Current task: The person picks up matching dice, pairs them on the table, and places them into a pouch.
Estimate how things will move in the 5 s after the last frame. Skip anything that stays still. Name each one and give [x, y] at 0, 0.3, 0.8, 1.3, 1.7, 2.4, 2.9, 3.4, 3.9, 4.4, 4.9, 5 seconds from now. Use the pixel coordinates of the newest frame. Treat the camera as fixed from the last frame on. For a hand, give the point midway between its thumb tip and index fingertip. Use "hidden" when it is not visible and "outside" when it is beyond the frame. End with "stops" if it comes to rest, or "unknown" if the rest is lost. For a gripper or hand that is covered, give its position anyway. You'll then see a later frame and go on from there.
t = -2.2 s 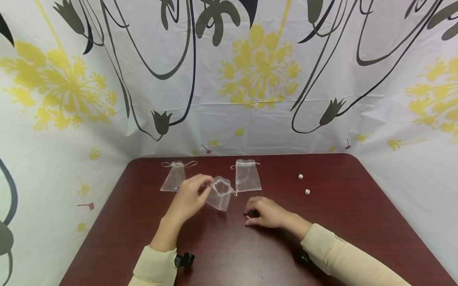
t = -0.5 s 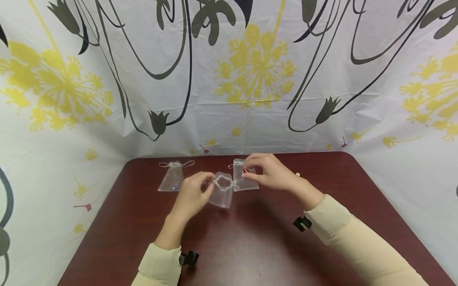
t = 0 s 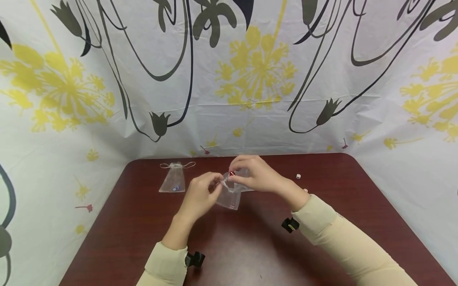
small red die: [232, 174] [231, 185] [229, 202] [231, 194] [235, 196] [217, 193] [208, 191] [208, 188] stops
sheer white drawstring pouch: [229, 194] [228, 193] [228, 191] [223, 185] [229, 186] [210, 184] [202, 181] stops
left hand: [226, 183] [227, 183] [224, 181] [218, 174] [208, 173] [186, 174] [182, 165] [194, 164] [215, 173] [233, 179] [245, 187] [247, 192]
right hand: [233, 179] [234, 176] [242, 184] [251, 177] [259, 173] [246, 169] [229, 156] [246, 152] [266, 156] [279, 158] [295, 160] [299, 162]

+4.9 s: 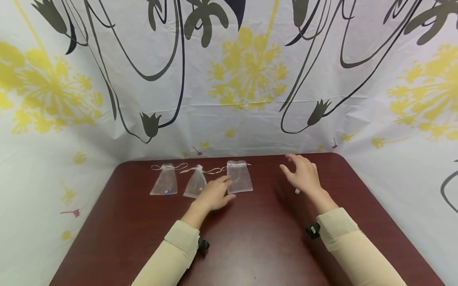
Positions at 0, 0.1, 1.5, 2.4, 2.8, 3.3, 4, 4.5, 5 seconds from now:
small white die: [297, 191] [297, 191] [297, 191] [286, 195] [278, 199] [264, 209] [241, 228] [237, 233] [238, 235]
left hand: [238, 188] [240, 192] [239, 198] unknown
right hand: [287, 161] [291, 162] [297, 189] [287, 195] [280, 200] [266, 210] [244, 231] [238, 237] [239, 239]

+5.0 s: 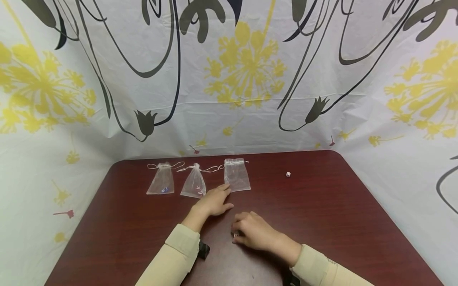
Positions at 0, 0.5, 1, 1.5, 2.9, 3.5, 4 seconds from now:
right hand: [236, 238] [244, 213] [256, 198] [267, 189] [285, 174] [288, 174] [290, 177]

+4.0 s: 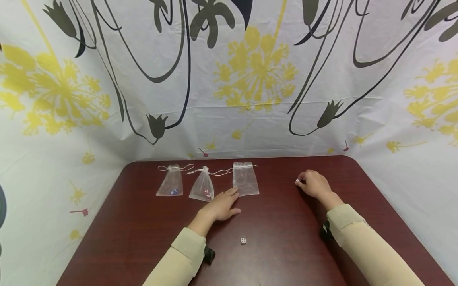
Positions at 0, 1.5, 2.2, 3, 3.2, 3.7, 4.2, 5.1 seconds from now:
small white die: [298, 181] [272, 213] [257, 235] stops
right hand: [301, 182] [275, 214] [260, 237] [258, 243] [256, 240] [261, 214] [264, 201] [271, 195]

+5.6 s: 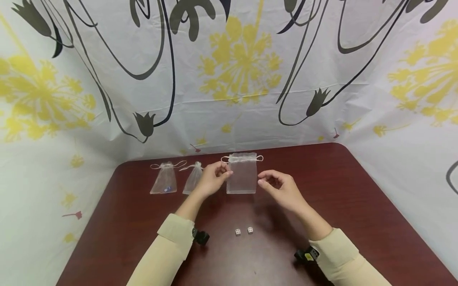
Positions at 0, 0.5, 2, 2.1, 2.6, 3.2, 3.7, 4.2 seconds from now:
sheer white drawstring pouch: [242, 173] [232, 183] [230, 192] [229, 192] [223, 192] [224, 197] [229, 197] [225, 196]
left hand: [235, 174] [224, 183] [221, 180] [220, 180] [216, 181] [219, 179] stops
right hand: [263, 181] [260, 179] [242, 178] [242, 178] [241, 180] [240, 178] [240, 180] [239, 183]

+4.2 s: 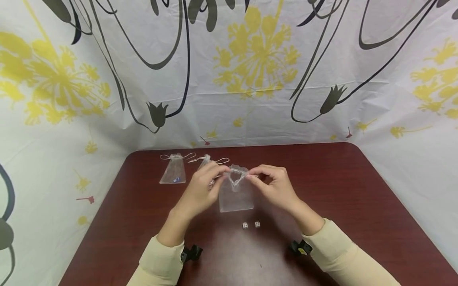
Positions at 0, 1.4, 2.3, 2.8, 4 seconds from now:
sheer white drawstring pouch: [236, 190] [229, 182] [229, 184] [228, 184] [230, 191]
small white die: [245, 225] [245, 228] [245, 228] [245, 204] [229, 202]
right hand: [251, 178] [246, 227] [249, 231] [248, 206] [244, 177]

